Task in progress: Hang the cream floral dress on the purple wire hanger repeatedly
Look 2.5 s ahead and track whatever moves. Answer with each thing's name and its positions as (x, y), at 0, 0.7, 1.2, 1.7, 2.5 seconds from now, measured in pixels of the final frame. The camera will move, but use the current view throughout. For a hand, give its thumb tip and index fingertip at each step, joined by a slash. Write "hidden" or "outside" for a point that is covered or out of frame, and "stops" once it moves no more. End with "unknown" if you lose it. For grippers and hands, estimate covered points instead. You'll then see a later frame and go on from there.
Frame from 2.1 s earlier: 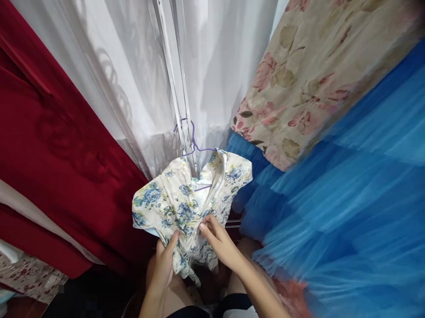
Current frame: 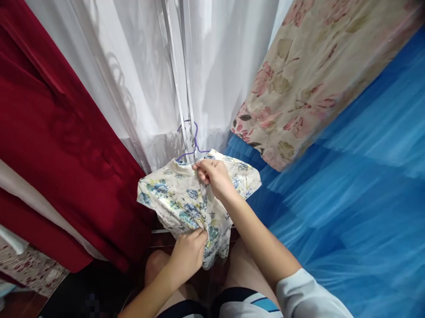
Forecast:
cream dress with blue floral print: (196, 203) (199, 201) (207, 197) (225, 226) (206, 234)
left hand: (204, 244)/(211, 245) (183, 166)/(183, 167) (155, 188)/(156, 192) (217, 205)/(218, 206) (169, 227)/(172, 228)
right hand: (198, 165)/(196, 172) (199, 182)/(204, 189) (211, 202)/(213, 207) (222, 229)/(222, 216) (219, 195)/(224, 200)

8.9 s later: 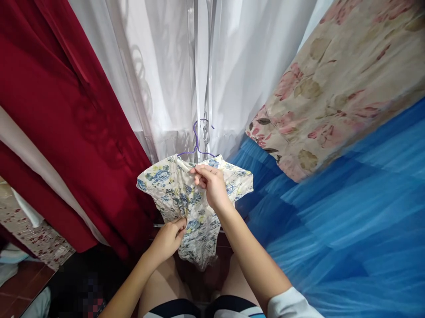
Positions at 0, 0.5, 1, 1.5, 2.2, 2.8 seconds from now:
cream dress with blue floral print: (195, 205) (194, 205) (193, 196) (212, 235) (246, 233) (205, 202)
left hand: (185, 231)/(188, 235) (193, 164)/(195, 166) (136, 169)/(136, 166) (201, 206)/(203, 207) (230, 270)/(233, 253) (157, 177)/(159, 175)
right hand: (196, 165)/(191, 172) (198, 171)/(196, 180) (198, 202)/(202, 214) (221, 230)/(223, 233) (259, 167)/(258, 171) (222, 168)/(217, 171)

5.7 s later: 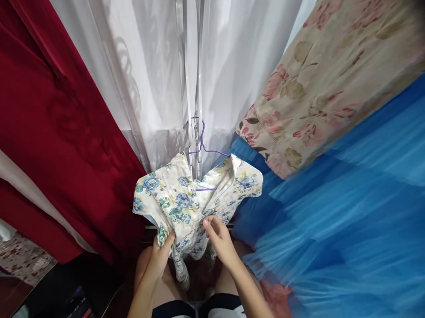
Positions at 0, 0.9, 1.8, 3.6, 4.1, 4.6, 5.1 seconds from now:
cream dress with blue floral print: (193, 210) (208, 196) (200, 196) (238, 268) (227, 263) (192, 220) (184, 205)
right hand: (206, 221)/(205, 227) (211, 187)/(211, 193) (208, 176)/(212, 183) (242, 246)/(240, 249) (229, 240)/(222, 237) (216, 185)/(213, 167) (215, 191)/(206, 188)

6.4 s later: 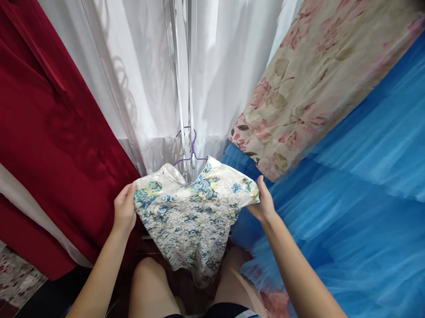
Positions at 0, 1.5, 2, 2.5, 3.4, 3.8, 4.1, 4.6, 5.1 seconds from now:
cream dress with blue floral print: (194, 216) (171, 222) (184, 230) (173, 219) (183, 208) (179, 218) (176, 207) (198, 239) (226, 243)
purple wire hanger: (193, 159) hidden hidden (177, 164) stops
right hand: (242, 180)/(229, 179) (213, 267)/(202, 258) (204, 257)/(200, 256) (188, 232)/(190, 244) (190, 177)/(191, 186) (188, 186)/(192, 194) (185, 207)/(190, 215) (203, 235)/(203, 225) (237, 209)/(241, 214)

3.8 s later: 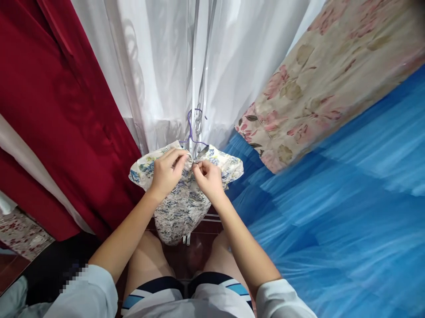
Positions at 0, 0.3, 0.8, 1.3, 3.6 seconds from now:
cream dress with blue floral print: (185, 194) (180, 186) (199, 216) (224, 221) (197, 187)
left hand: (185, 154)/(188, 154) (131, 154)/(133, 156) (195, 185)/(197, 187) (210, 221)/(206, 224) (155, 143)/(160, 142)
right hand: (195, 167)/(198, 175) (189, 187)/(194, 194) (203, 214)/(203, 206) (239, 193)/(242, 197) (213, 156)/(208, 158)

